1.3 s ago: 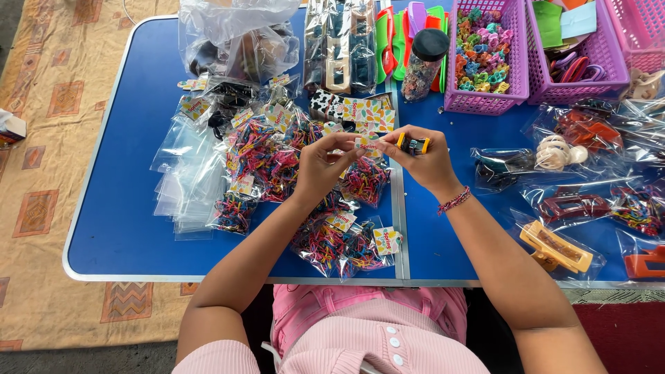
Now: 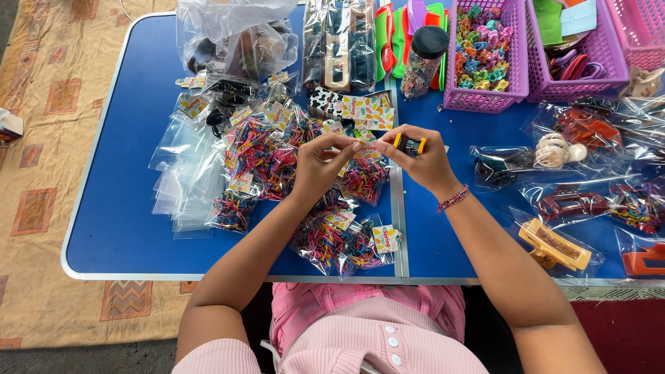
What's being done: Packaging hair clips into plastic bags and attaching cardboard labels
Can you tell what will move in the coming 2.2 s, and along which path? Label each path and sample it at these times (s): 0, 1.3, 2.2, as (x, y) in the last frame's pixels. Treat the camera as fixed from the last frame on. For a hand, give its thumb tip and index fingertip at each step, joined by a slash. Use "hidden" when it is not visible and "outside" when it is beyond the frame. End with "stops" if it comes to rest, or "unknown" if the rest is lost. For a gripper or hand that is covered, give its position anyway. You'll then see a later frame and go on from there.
small yellow and black stapler: (409, 144) (412, 138) (397, 150)
left hand: (358, 147)/(361, 140) (362, 146)/(360, 138) (508, 206)/(522, 171)

